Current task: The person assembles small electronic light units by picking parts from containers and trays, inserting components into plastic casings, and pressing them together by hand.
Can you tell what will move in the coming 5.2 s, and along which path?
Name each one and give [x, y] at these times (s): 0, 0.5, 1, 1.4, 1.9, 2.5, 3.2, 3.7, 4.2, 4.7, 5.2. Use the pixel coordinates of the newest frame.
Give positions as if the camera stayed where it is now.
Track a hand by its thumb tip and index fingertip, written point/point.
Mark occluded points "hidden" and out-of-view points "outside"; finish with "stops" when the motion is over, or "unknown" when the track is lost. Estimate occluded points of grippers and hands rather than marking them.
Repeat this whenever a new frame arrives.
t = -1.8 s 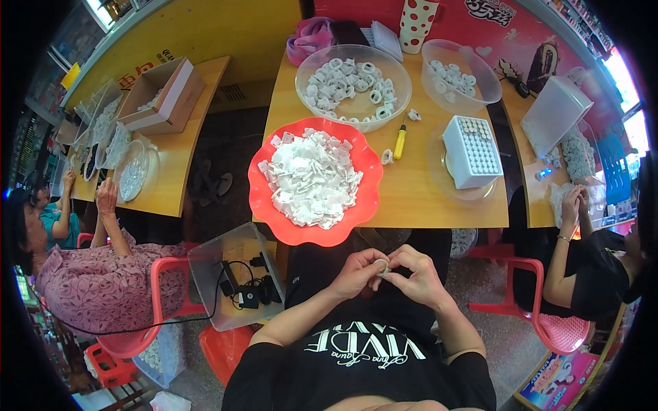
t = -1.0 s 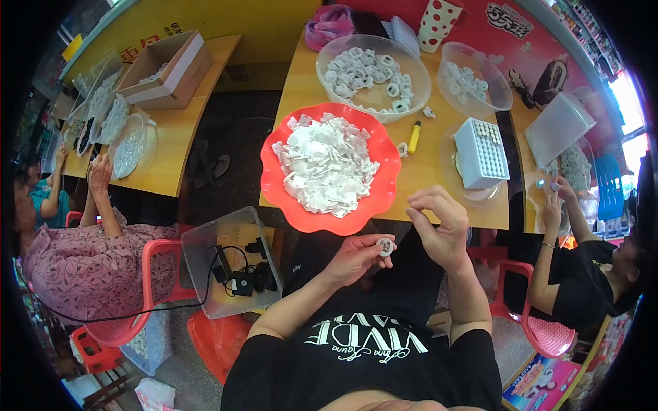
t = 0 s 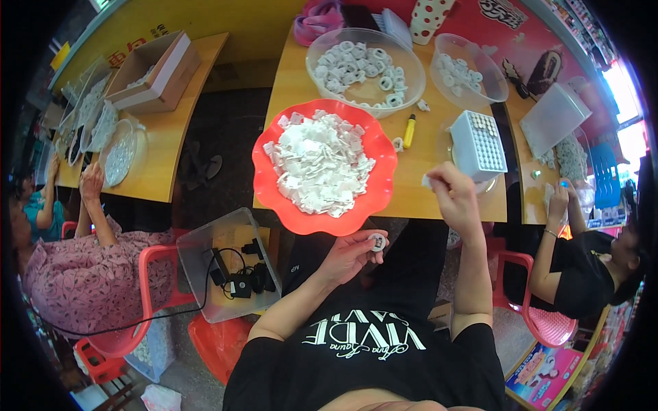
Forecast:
white round plastic casing: [377, 242] [378, 238] [382, 241] [387, 245] [385, 250] [388, 249] [386, 247] [385, 246] [386, 247] [390, 255] [389, 249]
small white plastic cover: [427, 182] [409, 191] [404, 211] [391, 248] [387, 251] [388, 249] [386, 247] [385, 246] hidden hidden hidden
left hand: [373, 243]/[385, 234] [371, 240]/[383, 225] [371, 238]/[382, 231] [374, 236]/[389, 238] [376, 237]/[392, 243] [382, 240]/[393, 245] [383, 246]/[390, 238] [385, 250]/[386, 236] [387, 253]/[379, 245] [387, 263]/[385, 259] [385, 258]/[381, 248]
right hand: [432, 182]/[431, 178] [413, 195]/[418, 194] [409, 221]/[412, 218] [398, 260]/[396, 252] [394, 265]/[395, 253] [390, 251]/[394, 238] [394, 251]/[394, 238] [388, 251]/[395, 243] [393, 250]/[396, 247] [397, 260]/[401, 258] [396, 254]/[398, 251]

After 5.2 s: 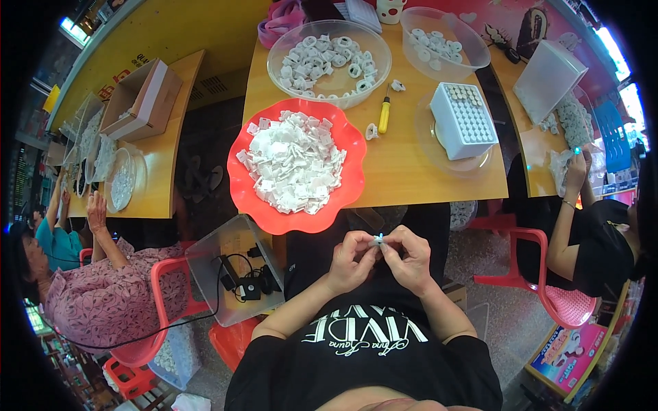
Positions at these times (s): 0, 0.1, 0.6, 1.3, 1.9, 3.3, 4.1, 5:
white round plastic casing: [378, 240] [378, 241] [448, 149] hidden hidden hidden hidden hidden
white round plastic casing: hidden hidden hidden hidden [356, 60] [381, 258] [381, 167] [394, 164]
left hand: [377, 249]/[370, 240] [377, 250]/[372, 240] [372, 241]/[371, 224] [378, 230]/[378, 223] [373, 232]/[374, 225] [381, 260]/[388, 246] [380, 170]/[385, 156] [391, 167]/[395, 155]
right hand: [385, 245]/[386, 242] [386, 243]/[386, 242] [454, 137]/[450, 134] [355, 68]/[351, 65] [367, 59]/[367, 57] [407, 273]/[407, 271] [427, 245]/[428, 244] [406, 243]/[408, 245]

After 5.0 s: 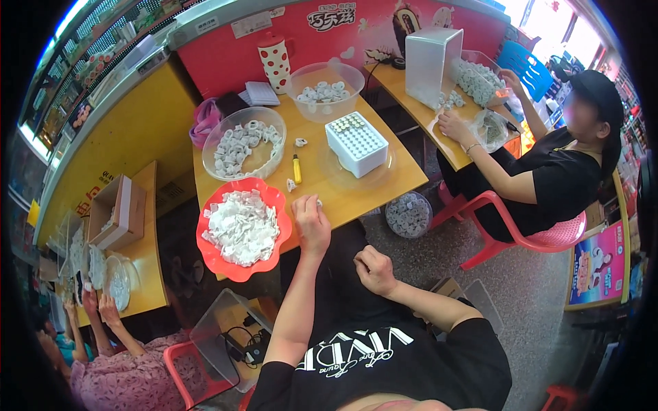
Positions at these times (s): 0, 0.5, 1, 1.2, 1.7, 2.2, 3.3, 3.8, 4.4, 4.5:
white round plastic casing: [319, 203] [324, 206] [324, 209] [325, 210] [340, 212] [330, 211] [334, 201] stops
left hand: [318, 207]/[316, 196] [324, 211]/[320, 201] [324, 213]/[322, 204] [326, 214]/[323, 205] [328, 209]/[336, 202] [317, 211]/[328, 202] [324, 203]/[333, 194] stops
right hand: [359, 260]/[360, 260] [352, 271]/[351, 267] [351, 270]/[352, 266] [353, 270]/[352, 267] [410, 182]/[410, 181] [377, 143]/[376, 139] [342, 203]/[341, 198] [339, 206]/[341, 203] [362, 184]/[358, 174] [365, 175]/[361, 166]

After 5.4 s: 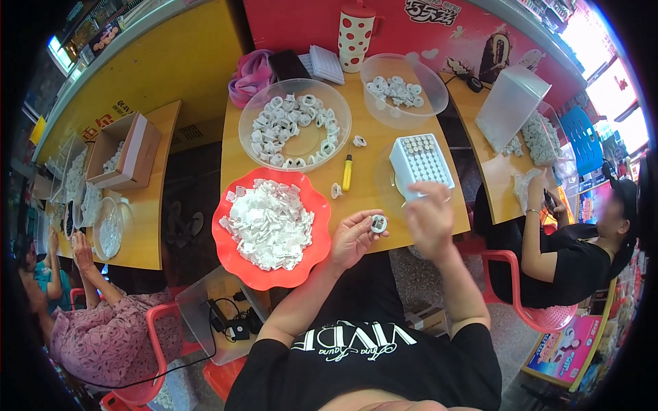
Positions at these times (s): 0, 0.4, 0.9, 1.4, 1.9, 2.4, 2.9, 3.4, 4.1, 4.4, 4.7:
white round plastic casing: [378, 224] [379, 224] [378, 224] [378, 226] [377, 233] [377, 229] [379, 230] [382, 236] [372, 265] [358, 268] [355, 268]
left hand: [366, 218]/[381, 211] [369, 219]/[383, 213] [379, 228]/[385, 217] [380, 227]/[386, 219] [377, 229]/[382, 219] [371, 234]/[380, 213] [371, 234]/[382, 220] [376, 237]/[388, 229] [365, 265]/[379, 254] [347, 269]/[363, 259] [344, 269]/[359, 256]
right hand: [413, 207]/[414, 204] [389, 232]/[388, 227] [387, 230]/[387, 227] [388, 230]/[393, 229] [384, 237]/[389, 238] [385, 205]/[387, 205] [340, 136]/[339, 131] [298, 211]/[286, 203] [364, 217]/[364, 217] [371, 227]/[372, 221] [358, 228]/[357, 221]

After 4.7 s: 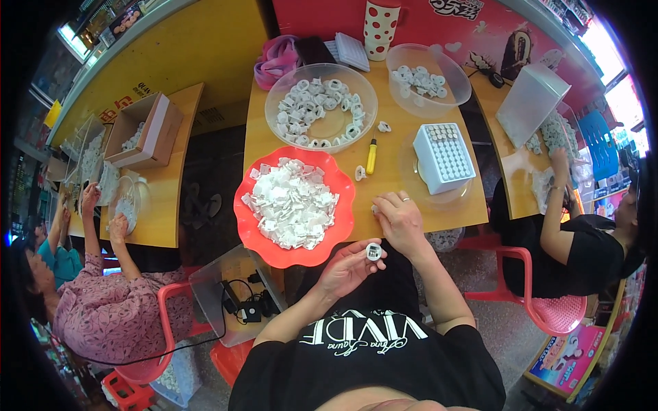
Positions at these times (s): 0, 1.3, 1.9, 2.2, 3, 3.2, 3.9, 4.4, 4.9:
small white plastic cover: [375, 210] [387, 236] [382, 247] [381, 249] [384, 249] [386, 247] [381, 246] hidden hidden
left hand: [363, 252]/[379, 240] [364, 237]/[384, 236] [367, 240]/[383, 236] [368, 243]/[384, 238] [374, 249]/[388, 238] [378, 249]/[389, 238] [379, 249]/[386, 236] [384, 255]/[383, 240] [380, 262]/[376, 261]
right hand: [380, 212]/[379, 205] [388, 242]/[391, 238] [384, 257]/[389, 250] [384, 258]/[389, 255] [384, 253]/[389, 238] [386, 252]/[391, 238] [389, 251]/[390, 242] [390, 251]/[393, 246] [392, 261]/[395, 255]

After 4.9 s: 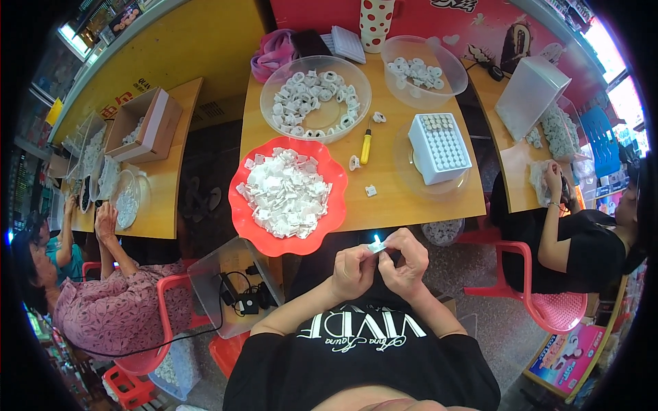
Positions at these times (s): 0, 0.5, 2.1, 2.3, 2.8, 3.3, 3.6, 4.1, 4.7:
white round plastic casing: [354, 162] [354, 162] [354, 162] [354, 162] [374, 190] [389, 228] [386, 234] [383, 228] [382, 227]
left hand: [374, 253]/[369, 251] [372, 250]/[364, 241] [389, 250]/[397, 247] [387, 248]/[394, 245] [382, 251]/[395, 242] [378, 229]/[388, 207] [375, 240]/[385, 220] [372, 231]/[385, 216] [369, 229]/[378, 213]
right hand: [385, 251]/[388, 246] [383, 248]/[384, 244] [311, 196]/[306, 188] [355, 174]/[353, 159] [373, 203]/[373, 173] [395, 235]/[398, 209] [454, 148]/[454, 140] [446, 146]/[445, 141] [441, 159]/[444, 154]

